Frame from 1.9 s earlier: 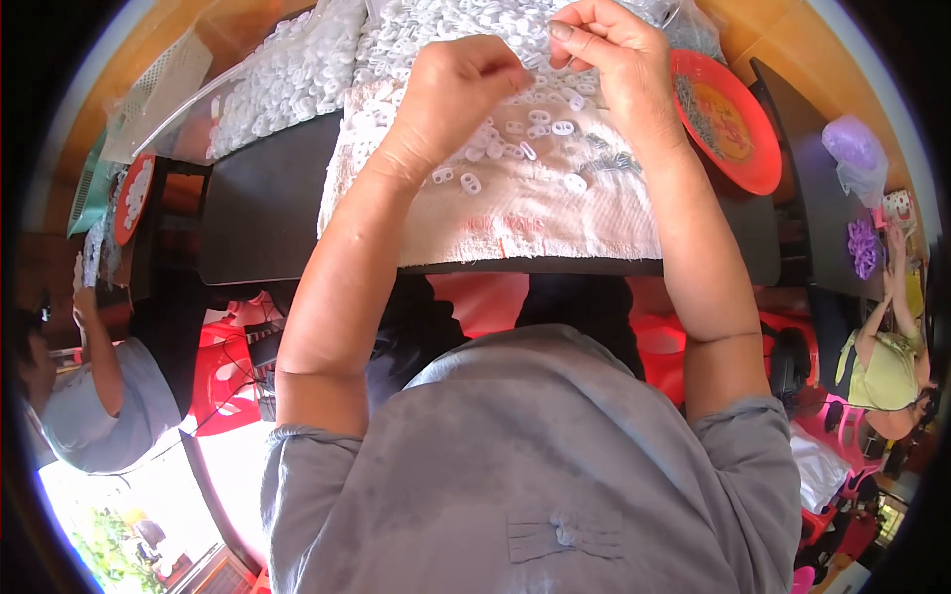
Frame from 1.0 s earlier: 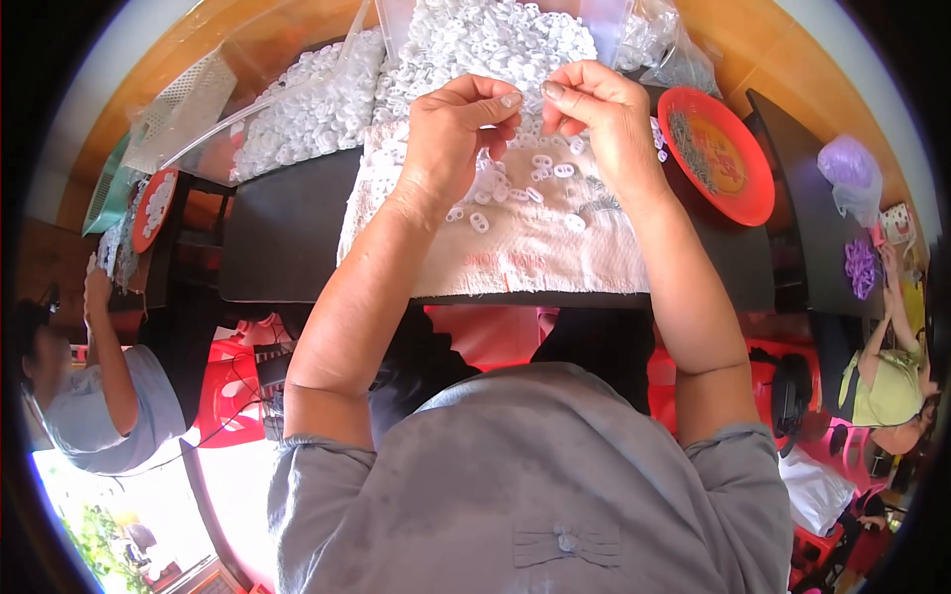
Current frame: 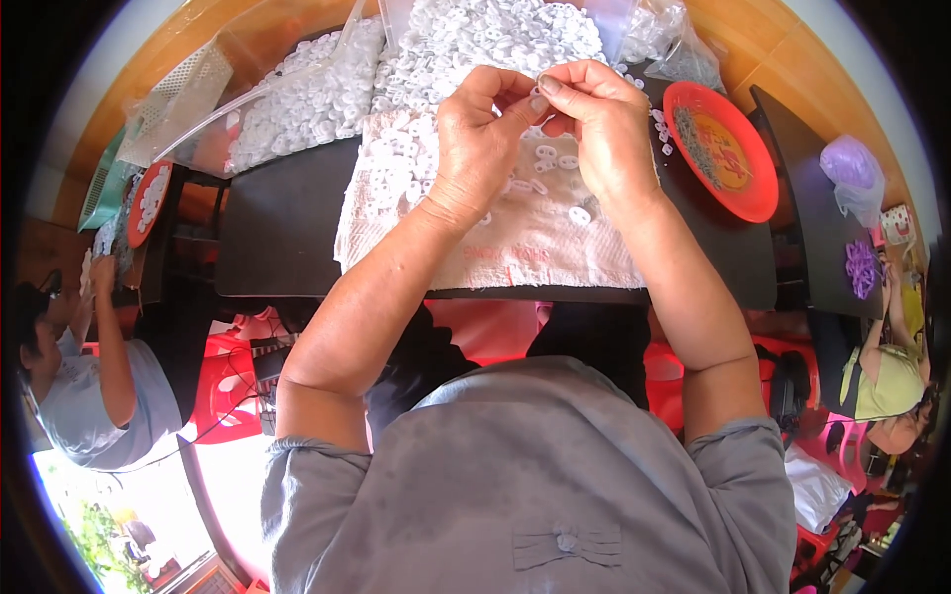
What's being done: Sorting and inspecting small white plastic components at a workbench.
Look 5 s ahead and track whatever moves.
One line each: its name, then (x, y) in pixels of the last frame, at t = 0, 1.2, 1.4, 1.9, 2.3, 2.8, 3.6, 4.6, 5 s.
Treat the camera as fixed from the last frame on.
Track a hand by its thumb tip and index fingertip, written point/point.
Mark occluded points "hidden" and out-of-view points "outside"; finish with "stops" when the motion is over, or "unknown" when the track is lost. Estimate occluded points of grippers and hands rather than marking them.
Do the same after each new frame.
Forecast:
small white plastic piece: (536, 98) (537, 92) (536, 92) hidden hidden hidden hidden (523, 83) (518, 80)
left hand: (542, 96)/(533, 90) (530, 89)/(530, 95) (529, 89)/(530, 95) (520, 100)/(520, 107) (503, 77)/(509, 87) (472, 62)/(479, 68) (513, 74)/(515, 85) (528, 82)/(524, 91) (519, 81)/(520, 90)
right hand: (548, 80)/(541, 79) (548, 89)/(555, 86) (548, 89)/(554, 87) (538, 99)/(535, 101) (540, 83)/(535, 89) (491, 206)/(506, 200) (547, 56)/(538, 62) (542, 72)/(533, 80) (544, 69)/(538, 75)

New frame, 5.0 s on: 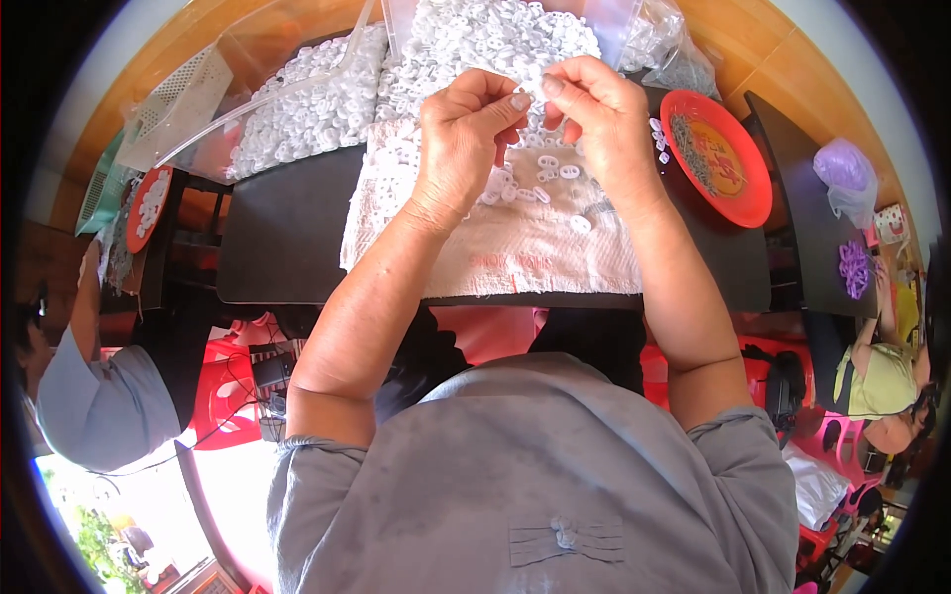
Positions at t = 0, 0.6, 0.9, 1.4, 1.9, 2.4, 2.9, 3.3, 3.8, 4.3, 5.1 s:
small white plastic piece: (522, 92) (525, 91) (526, 94) (536, 95) (540, 96) (535, 101) (527, 100) (523, 108) (315, 6) hidden hidden
small white plastic piece: (538, 83) (544, 78) (540, 83) (540, 85) (542, 89) (537, 94) (527, 96) (523, 104) hidden hidden hidden
left hand: (523, 93)/(523, 101) (524, 96)/(523, 102) (527, 96)/(526, 103) (542, 99)/(532, 101) (548, 107)/(540, 83) (547, 114)/(539, 87) (543, 111)/(531, 93) (538, 113)/(523, 99) (316, 18)/(321, 10) (534, 165)/(533, 152) (555, 195)/(559, 189)
right hand: (547, 81)/(541, 87) (554, 76)/(547, 82) (549, 80)/(542, 85) (555, 76)/(546, 88) (558, 79)/(550, 103) (553, 81)/(544, 110) (543, 87)/(539, 123) (542, 92)/(535, 125) (561, 60)/(554, 78) (600, 36)/(595, 62) (602, 42)/(602, 64)

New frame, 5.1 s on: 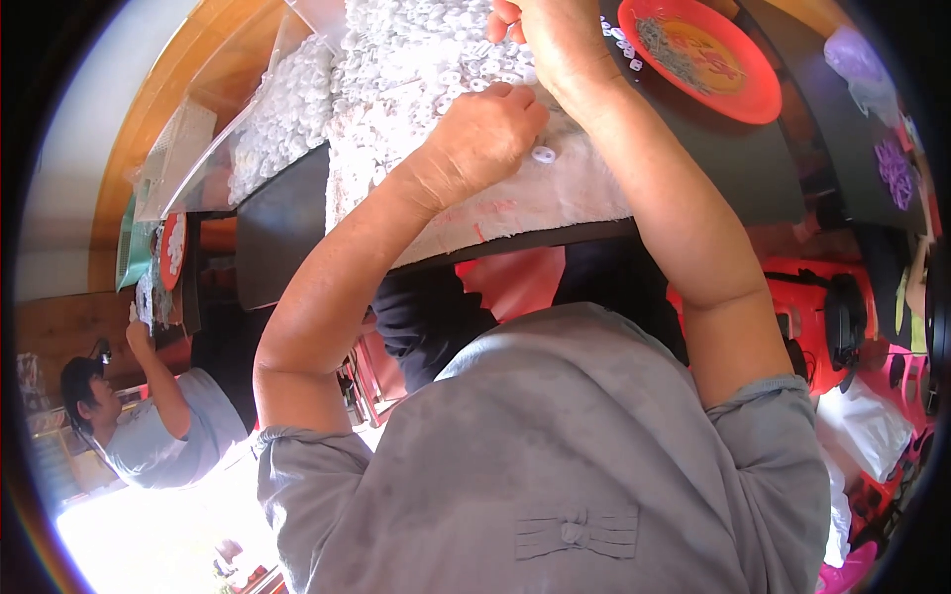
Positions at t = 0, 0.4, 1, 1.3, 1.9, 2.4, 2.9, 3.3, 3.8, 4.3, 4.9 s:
small white plastic piece: hidden hidden (455, 45) (448, 49) (454, 56) (456, 57) (436, 48) (446, 40) (467, 46) (465, 47) (449, 39)
left hand: (522, 134)/(522, 127) (521, 117)/(524, 110) (453, 34)/(461, 37) (436, 37)/(445, 37) (438, 35)/(441, 35) (443, 42)/(445, 39) (427, 41)/(441, 45) (431, 43)/(446, 50) (449, 45)/(462, 52) (461, 48)/(467, 54) (443, 42)/(452, 47)
right hand: outside outside outside/(486, 3) (450, 26)/(448, 30) (459, 34)/(453, 43) (453, 32)/(452, 41) (444, 45)/(440, 42) (455, 37)/(456, 33) (465, 25)/(467, 23) (455, 31)/(456, 30) (459, 24)/(462, 29)

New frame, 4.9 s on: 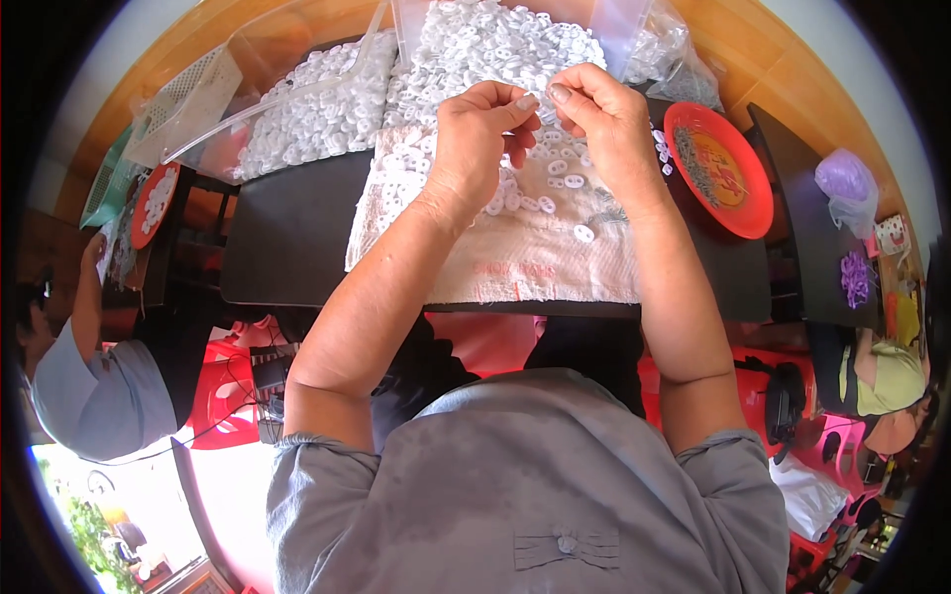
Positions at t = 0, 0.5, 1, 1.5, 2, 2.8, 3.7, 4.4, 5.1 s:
left hand: (530, 99)/(534, 107) (531, 101)/(532, 107) (533, 103)/(531, 108) (524, 107)/(521, 112) (518, 98)/(517, 104) (524, 108)/(527, 117) (517, 104)/(519, 110) (510, 102)/(518, 111) (496, 78)/(503, 87)
right hand: (554, 90)/(552, 94) (551, 98)/(556, 102) (553, 99)/(559, 103) (542, 104)/(545, 110) (545, 93)/(545, 96) (535, 106)/(535, 112) (540, 94)/(539, 92) (531, 101)/(528, 109) (551, 161)/(568, 160)

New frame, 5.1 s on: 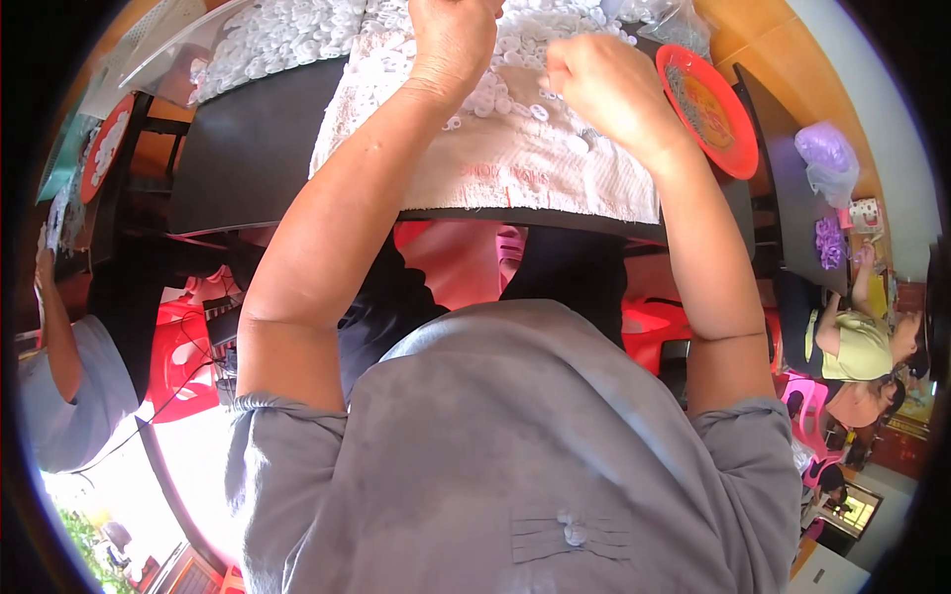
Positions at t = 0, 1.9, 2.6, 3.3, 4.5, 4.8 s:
left hand: outside (534, 16)/(533, 24) (536, 10)/(535, 19) (533, 5)/(529, 16) (559, 11)/(545, 18) (556, 18)/(539, 26)
right hand: (545, 75)/(562, 77) (553, 8)/(546, 21) outside/(549, 13) outside/(552, 11) outside/(553, 12) outside/(546, 20)

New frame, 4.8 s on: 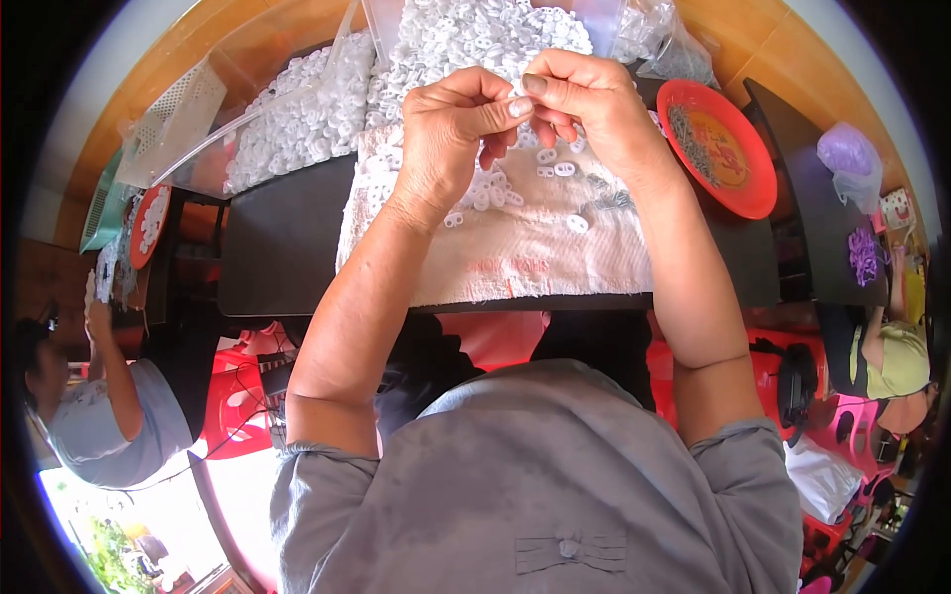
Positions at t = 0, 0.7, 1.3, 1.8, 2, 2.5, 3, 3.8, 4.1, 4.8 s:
small white plastic piece: (517, 97) hidden hidden hidden hidden hidden (546, 120) hidden hidden hidden
left hand: (530, 97)/(517, 107) (454, 53)/(468, 81) unknown
right hand: (528, 77)/(521, 101) (513, 130)/(531, 124) (537, 160)/(548, 157) (538, 162)/(540, 160) (535, 172)/(537, 172) (560, 122)/(573, 137) (556, 102)/(558, 131) (593, 73)/(595, 94) (590, 75)/(586, 91) (558, 74)/(557, 87)

